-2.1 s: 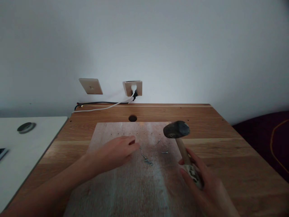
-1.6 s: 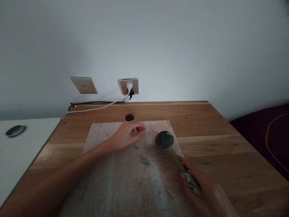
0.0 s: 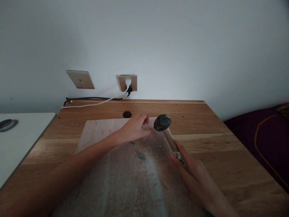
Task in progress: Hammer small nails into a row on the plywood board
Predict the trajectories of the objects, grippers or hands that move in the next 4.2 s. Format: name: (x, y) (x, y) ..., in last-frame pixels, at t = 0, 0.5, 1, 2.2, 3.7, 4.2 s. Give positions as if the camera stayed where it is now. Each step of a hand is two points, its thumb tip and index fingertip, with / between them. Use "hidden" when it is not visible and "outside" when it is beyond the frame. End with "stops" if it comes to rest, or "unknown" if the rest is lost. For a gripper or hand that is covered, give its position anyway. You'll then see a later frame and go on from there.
black mallet with wooden handle: (173, 145) (176, 149) (177, 150) (172, 144) (152, 146) (167, 160)
left hand: (149, 131)/(148, 126) (144, 134)/(147, 134) (144, 128)/(148, 129) (154, 146)/(154, 143) (130, 132)/(135, 123) (131, 143)/(134, 142)
right hand: (172, 155)/(169, 140) (176, 157)/(173, 146) (176, 158)/(172, 145) (171, 153)/(169, 141) (152, 155)/(150, 142) (168, 176)/(166, 159)

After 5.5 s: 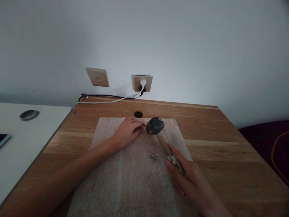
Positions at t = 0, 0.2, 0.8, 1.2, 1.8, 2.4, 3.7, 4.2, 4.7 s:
black mallet with wooden handle: (166, 148) (161, 145) (160, 145) (160, 145) (169, 146) (177, 162) (154, 142) (165, 143) (170, 146)
left hand: (141, 129)/(144, 128) (139, 129)/(145, 118) (139, 129)/(145, 118) (139, 130)/(144, 118) (145, 140)/(146, 135) (143, 144)/(145, 144) (132, 131)/(136, 118) (137, 136)/(138, 125) (148, 157)/(147, 157)
right hand: (167, 159)/(164, 146) (160, 155)/(158, 142) (159, 156)/(159, 143) (159, 155)/(159, 143) (166, 157)/(166, 144) (180, 181)/(176, 163) (151, 150)/(151, 149) (161, 150)/(161, 147) (167, 155)/(167, 149)

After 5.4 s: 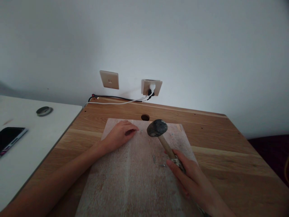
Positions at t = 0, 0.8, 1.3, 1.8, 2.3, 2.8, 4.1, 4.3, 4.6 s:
black mallet with wooden handle: (169, 151) (153, 145) (177, 150) (173, 158) (167, 161) (152, 148) (185, 150) (178, 152) (161, 154)
left hand: (134, 131)/(138, 132) (132, 134)/(138, 124) (158, 167)/(156, 166) (131, 132)/(133, 134) (130, 131)/(134, 129) (130, 132)/(131, 132) (174, 179)/(170, 177) (157, 165)/(154, 165) (121, 130)/(125, 129)
right hand: (166, 160)/(163, 155) (152, 153)/(151, 148) (176, 157)/(172, 153) (173, 169)/(172, 160) (165, 172)/(163, 162) (149, 156)/(147, 151) (177, 156)/(175, 144) (172, 161)/(169, 150) (157, 163)/(156, 159)

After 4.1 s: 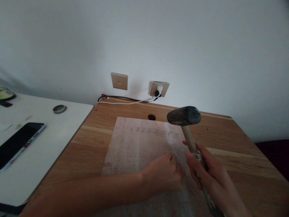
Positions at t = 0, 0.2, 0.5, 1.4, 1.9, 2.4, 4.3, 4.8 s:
black mallet with wooden handle: (192, 146) (185, 149) (169, 150) (149, 142) (152, 144) (181, 172) (271, 186) (190, 167)
plywood board: (152, 164) (152, 164) (152, 164) (152, 164) (152, 164) (152, 164) (224, 167) (165, 162)
left hand: (181, 174)/(177, 173) (165, 160)/(163, 161) (130, 128)/(133, 127) (129, 131)/(134, 117) (130, 130)/(133, 118) (131, 129)/(133, 119) (202, 184)/(200, 168) (126, 170)/(131, 158)
right hand: (186, 151)/(182, 142) (181, 156)/(177, 147) (166, 158)/(164, 155) (147, 149)/(145, 149) (149, 151)/(148, 153) (180, 172)/(172, 169) outside (239, 204)/(218, 189)

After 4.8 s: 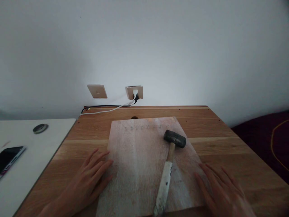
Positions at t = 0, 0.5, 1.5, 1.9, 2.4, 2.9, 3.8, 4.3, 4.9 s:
black mallet with wooden handle: (169, 161) (161, 164) stops
plywood board: (150, 161) (143, 163) stops
bunch of small nails: (144, 127) (144, 127) (144, 127) (144, 127) (144, 127) hidden hidden (119, 138) (133, 147)
left hand: (109, 176)/(114, 164) (112, 173)/(118, 154) (121, 131)/(123, 129) (128, 128)/(126, 131) (128, 126)/(124, 131) (129, 131)/(132, 131) (134, 131)/(131, 133) (123, 132)/(123, 135) (134, 134)/(137, 140)
right hand: (214, 184)/(197, 176) (170, 174)/(155, 168) (158, 130)/(159, 129) (154, 129)/(156, 131) (145, 129)/(146, 132) (139, 128)/(140, 131) (137, 130)/(136, 134) (136, 128)/(135, 133) (135, 144)/(130, 149)

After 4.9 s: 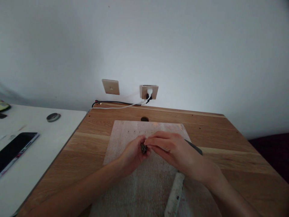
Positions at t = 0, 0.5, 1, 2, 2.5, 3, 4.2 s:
black mallet with wooden handle: (181, 175) (181, 175) (181, 175) (181, 175) (166, 176) (105, 166) (159, 180)
plywood board: (150, 165) (150, 165) (150, 165) (150, 165) (143, 165) (99, 162) (135, 166)
bunch of small nails: (144, 148) (147, 143) (148, 146) (155, 158) (144, 160) (102, 152) (142, 167)
left hand: (146, 135)/(148, 141) (145, 127)/(149, 139) (149, 132)/(150, 141) (121, 165)/(125, 155) (94, 173)/(97, 162) (53, 148)/(56, 147) (151, 212)/(143, 185)
right hand: (150, 147)/(144, 150) (157, 178)/(152, 184) (151, 189)/(145, 186) (211, 182)/(204, 173) unknown

